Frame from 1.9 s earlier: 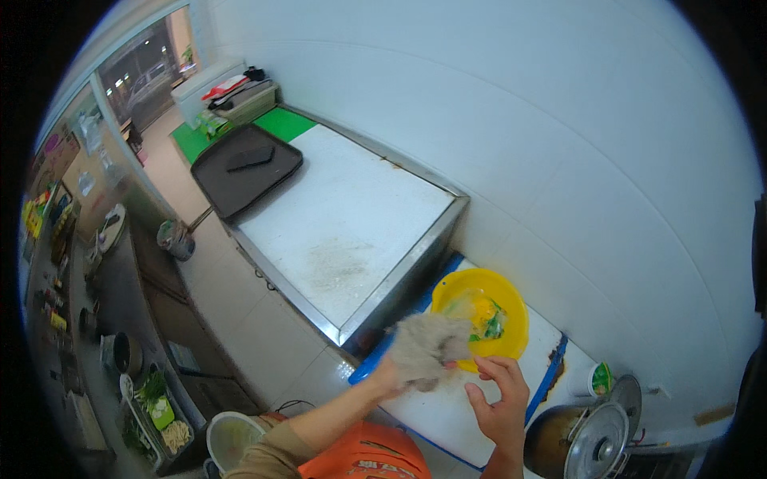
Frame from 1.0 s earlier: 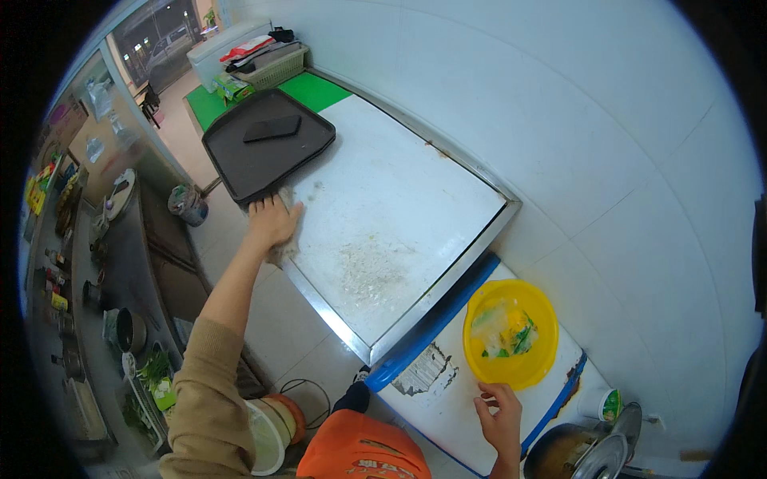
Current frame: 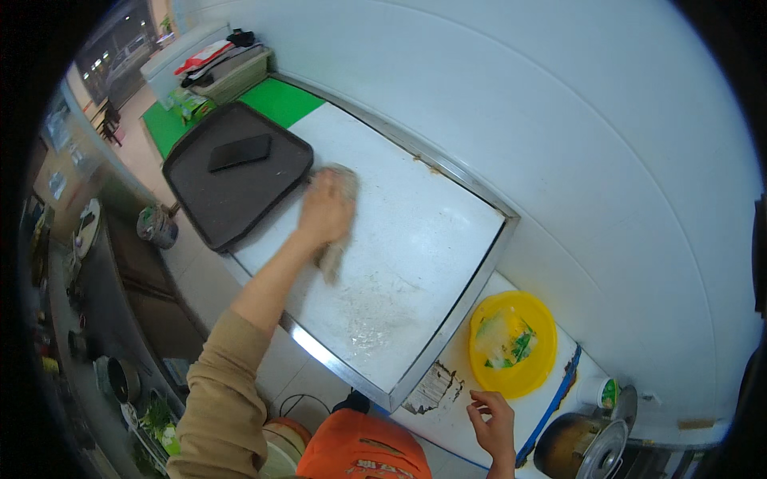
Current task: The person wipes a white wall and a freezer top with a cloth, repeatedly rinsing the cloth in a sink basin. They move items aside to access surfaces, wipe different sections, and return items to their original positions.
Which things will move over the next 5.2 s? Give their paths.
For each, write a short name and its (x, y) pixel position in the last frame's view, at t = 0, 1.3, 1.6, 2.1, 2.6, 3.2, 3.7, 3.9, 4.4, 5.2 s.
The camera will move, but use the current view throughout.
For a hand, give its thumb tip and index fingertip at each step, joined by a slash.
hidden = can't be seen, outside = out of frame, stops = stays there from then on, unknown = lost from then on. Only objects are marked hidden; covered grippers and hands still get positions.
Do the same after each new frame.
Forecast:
beige cleaning cloth: (338, 216) (453, 186) (454, 247) (422, 285) (384, 295) (335, 290) (302, 299) (229, 259) (393, 259) (365, 177)
left hand: (352, 206)/(339, 177) (484, 212)/(478, 183) (468, 294)/(473, 256) (425, 317)/(433, 287) (367, 323)/(386, 294) (333, 320)/(343, 287) (289, 305)/(286, 300) (204, 232)/(209, 229) (406, 292)/(412, 260) (339, 131)/(351, 130)
right hand: (471, 409)/(474, 396) (482, 407)/(485, 395) (488, 424)/(491, 410) (489, 439)/(490, 428) (482, 448)/(482, 438) (436, 360)/(427, 345) (440, 388)/(435, 376) (448, 389)/(444, 379) (456, 400)/(453, 391) (469, 410)/(467, 403)

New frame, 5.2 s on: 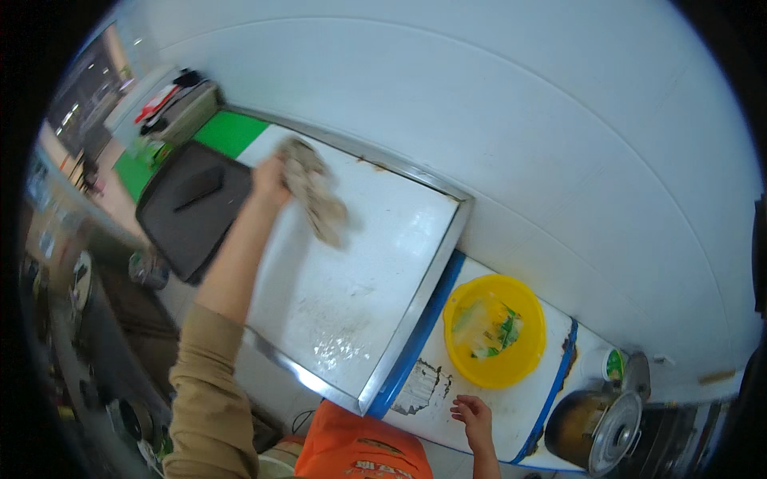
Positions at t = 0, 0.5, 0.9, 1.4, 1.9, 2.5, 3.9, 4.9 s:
beige cleaning cloth: (313, 189) (382, 141) (528, 123) (590, 154) (573, 275) outside outside outside
yellow plastic basin with wrappers: (494, 331) (494, 331) (500, 361) (489, 412) (486, 438) (537, 396) (596, 462) hidden
left hand: (279, 150)/(291, 147) (406, 133)/(382, 124) (548, 136)/(544, 95) (600, 151)/(619, 119) (572, 283)/(580, 277) outside outside outside
right hand: (461, 404)/(459, 398) (492, 383)/(484, 381) (502, 411)/(499, 405) (488, 455)/(484, 448) outside/(473, 476) (544, 440)/(541, 426) outside outside

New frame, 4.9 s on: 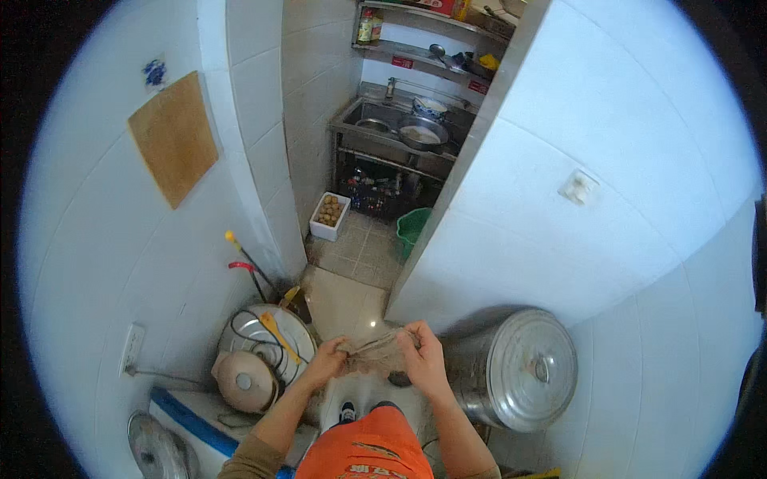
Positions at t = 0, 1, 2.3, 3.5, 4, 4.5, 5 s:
beige cleaning cloth: (374, 356) (363, 140) (417, 147) (417, 144) (420, 137) (416, 148) (425, 140)
left hand: (343, 357)/(351, 346) (356, 150)/(360, 154) (411, 153)/(415, 155) (415, 146)/(417, 139) (422, 137)/(424, 136) (411, 142)/(415, 140) (433, 142)/(434, 142)
right hand: (400, 334)/(404, 333) (370, 115)/(371, 117) (463, 66)/(464, 68) (420, 152)/(426, 147) (416, 138)/(421, 138) (418, 151)/(419, 151) (434, 145)/(428, 145)

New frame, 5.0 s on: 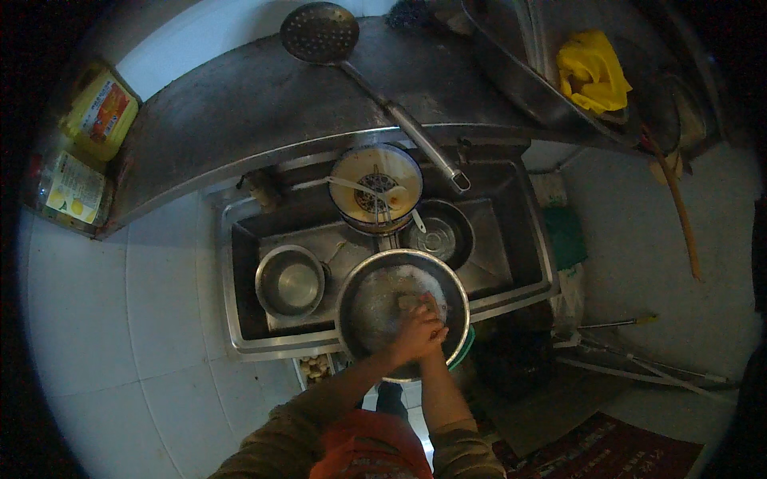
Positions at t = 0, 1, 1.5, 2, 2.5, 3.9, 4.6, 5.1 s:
beige cleaning cloth: (412, 307) (407, 298) (408, 308) (419, 295) (400, 303) (404, 306) (395, 300) (417, 295)
steel wool scrubber: hidden hidden hidden hidden hidden (410, 300) (457, 290) (455, 298)
left hand: (439, 334)/(441, 325) (402, 329)/(401, 313) (403, 304)/(405, 295) (425, 313)/(423, 302) (386, 327)/(386, 312) (406, 285)/(412, 285) (395, 273)/(388, 271) (444, 279)/(432, 280)
right hand: (433, 302)/(418, 294) (420, 282)/(427, 279) (418, 309)/(421, 296) (436, 292)/(421, 282) (411, 276)/(414, 276) (411, 283)/(407, 285) (447, 284)/(451, 287) (437, 301)/(447, 298)

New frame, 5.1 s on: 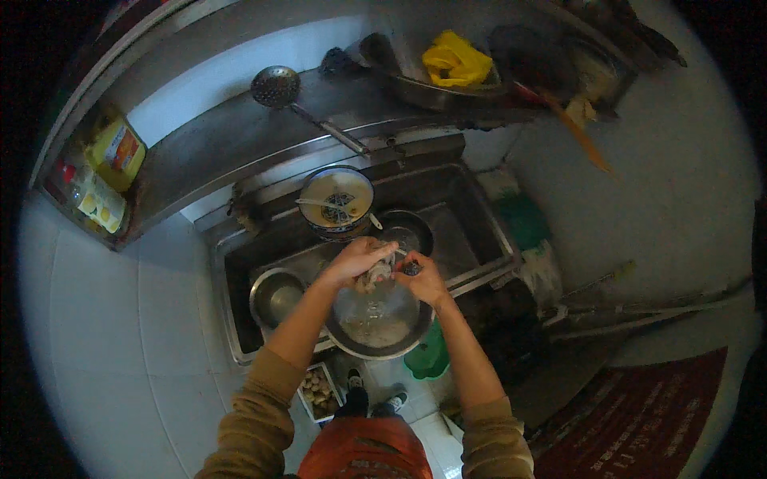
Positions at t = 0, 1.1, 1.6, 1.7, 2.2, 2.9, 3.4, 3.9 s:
beige cleaning cloth: (378, 269) (509, 375) outside outside outside hidden hidden hidden
steel wool scrubber: (411, 268) (521, 378) outside outside outside hidden hidden hidden
left hand: (393, 247)/(387, 255) (518, 361)/(533, 372) outside outside outside unknown
right hand: (397, 274)/(404, 270) (520, 386)/(539, 379) outside outside outside unknown

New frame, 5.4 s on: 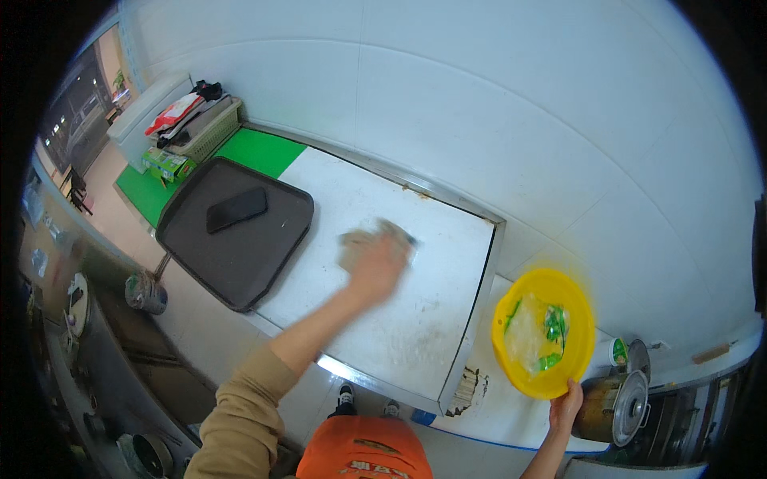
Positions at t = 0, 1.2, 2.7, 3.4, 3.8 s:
beige cleaning cloth: (373, 245) (335, 184) (343, 197) (337, 185) (435, 228)
yellow plastic basin with wrappers: (543, 333) (537, 352) stops
steel wool scrubber: (407, 238) (351, 177) (363, 180) (429, 210) (471, 230)
left hand: (404, 263)/(407, 248) (355, 198)/(354, 181) (353, 200)/(351, 192) (360, 196)/(355, 175) (452, 247)/(465, 230)
right hand: (573, 377)/(568, 370) (551, 391)/(548, 388) (548, 393)/(544, 391) (548, 402)/(545, 401) (530, 417)/(528, 418)

